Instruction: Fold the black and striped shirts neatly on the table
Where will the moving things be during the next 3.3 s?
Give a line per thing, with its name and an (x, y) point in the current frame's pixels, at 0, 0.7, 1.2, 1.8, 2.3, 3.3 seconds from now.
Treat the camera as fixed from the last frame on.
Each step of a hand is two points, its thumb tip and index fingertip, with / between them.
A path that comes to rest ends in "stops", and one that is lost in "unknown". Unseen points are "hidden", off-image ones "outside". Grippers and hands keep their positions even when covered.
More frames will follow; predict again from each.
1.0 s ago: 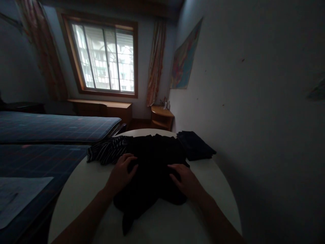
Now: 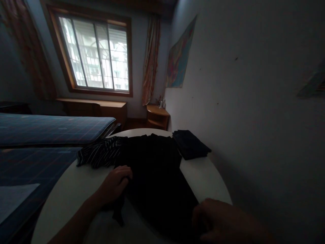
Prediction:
black shirt: (152, 178) (153, 182) (154, 175) (153, 165) (152, 178) (152, 185)
left hand: (128, 178)/(130, 184) (139, 196)/(144, 187) (134, 183)/(136, 185) (138, 190)/(143, 190) (134, 180)/(135, 188) (118, 156)/(120, 146)
right hand: (205, 235)/(196, 230) (193, 196)/(189, 197) (165, 220)/(162, 203) (178, 175)/(177, 178) (186, 202)/(179, 201) outside/(135, 231)

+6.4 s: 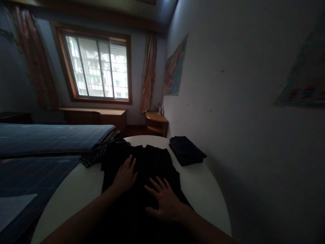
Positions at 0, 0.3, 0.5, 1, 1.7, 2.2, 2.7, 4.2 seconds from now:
black shirt: (142, 190) (142, 193) (141, 193) (142, 195) (141, 198) (141, 199) (141, 201) (139, 207)
right hand: (146, 213)/(145, 186) (144, 238)/(141, 200) (153, 196)/(152, 181) (176, 165)/(176, 159) (166, 173)/(170, 173) (163, 174)/(163, 163) (161, 177)/(162, 181) (154, 182)/(153, 177)

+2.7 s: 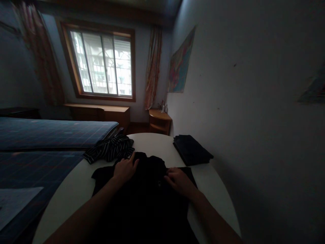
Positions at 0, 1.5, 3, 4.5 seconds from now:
black shirt: (144, 201) (143, 207) (141, 191) (138, 193)
left hand: (137, 161)/(134, 153) (130, 165)/(133, 160) (124, 149)/(127, 145) outside/(195, 243)
right hand: (165, 177)/(166, 180) (158, 182)/(157, 177) (160, 153)/(161, 147) (189, 175)/(188, 171)

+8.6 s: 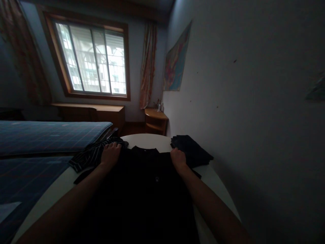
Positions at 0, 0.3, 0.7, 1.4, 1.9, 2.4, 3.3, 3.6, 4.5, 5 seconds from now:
black shirt: (140, 195) (139, 194) (136, 196) (137, 201) (138, 200) (138, 201) (137, 202) (134, 203) (133, 200) (131, 199)
left hand: (117, 148)/(119, 148) (112, 144)/(113, 145) (107, 152)/(107, 149) (97, 154)/(96, 152) (94, 159)/(96, 153) (91, 155)/(91, 151) (171, 230)/(173, 197) (162, 194)/(164, 176) (164, 194)/(162, 177) (164, 198)/(164, 178)
right hand: (175, 152)/(173, 153) (174, 150)/(173, 151) (177, 167)/(184, 169) (192, 181)/(196, 187) (195, 177)/(194, 172) (201, 180)/(201, 173) (192, 164)/(194, 160) (173, 175)/(176, 161) (181, 176)/(179, 171) (169, 156)/(165, 156)

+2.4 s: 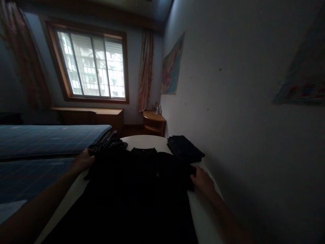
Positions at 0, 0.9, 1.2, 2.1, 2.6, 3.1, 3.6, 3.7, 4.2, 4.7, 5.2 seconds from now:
black shirt: (137, 194) (136, 194) (133, 194) (132, 193) (130, 193) (131, 193) (132, 195) (132, 194) (133, 195) (128, 194) (127, 194)
left hand: (94, 154)/(93, 151) (166, 216)/(168, 189) (158, 187)/(160, 171) (159, 187)/(158, 173) (160, 190)/(160, 174) (165, 207)/(171, 187) (165, 213)/(175, 190) (165, 214)/(176, 192) (162, 193)/(165, 178) (156, 185)/(161, 173) (163, 206)/(169, 205)
right hand: (194, 174)/(194, 169) (185, 160)/(187, 157) (168, 169)/(171, 157) (176, 172)/(174, 168) (165, 155)/(162, 154) (168, 156)/(166, 155) (168, 168)/(170, 163) (170, 168)/(172, 162) (171, 174)/(172, 164) (163, 177)/(158, 167) (168, 170)/(162, 163)

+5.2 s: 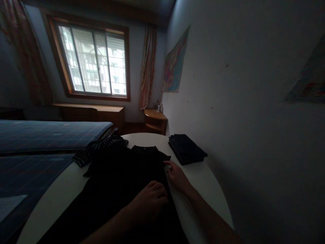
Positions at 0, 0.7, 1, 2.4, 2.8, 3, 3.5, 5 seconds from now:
black shirt: (127, 192) (125, 189) (123, 187) (125, 186) (124, 187) (124, 187) (124, 189) (136, 183)
left hand: (163, 206)/(170, 205) (150, 202)/(159, 199) (145, 201)/(152, 198) (146, 197)/(147, 198) (144, 186)/(146, 181) (143, 184)/(143, 180) (143, 187)/(145, 185) (125, 139)/(128, 132)
right hand: (169, 169)/(163, 162) (162, 148)/(160, 148) (156, 146)/(153, 145) (161, 147)/(159, 148) (155, 149)/(155, 149) (156, 150)/(155, 148) (142, 167)/(150, 159) (150, 157)/(154, 151)

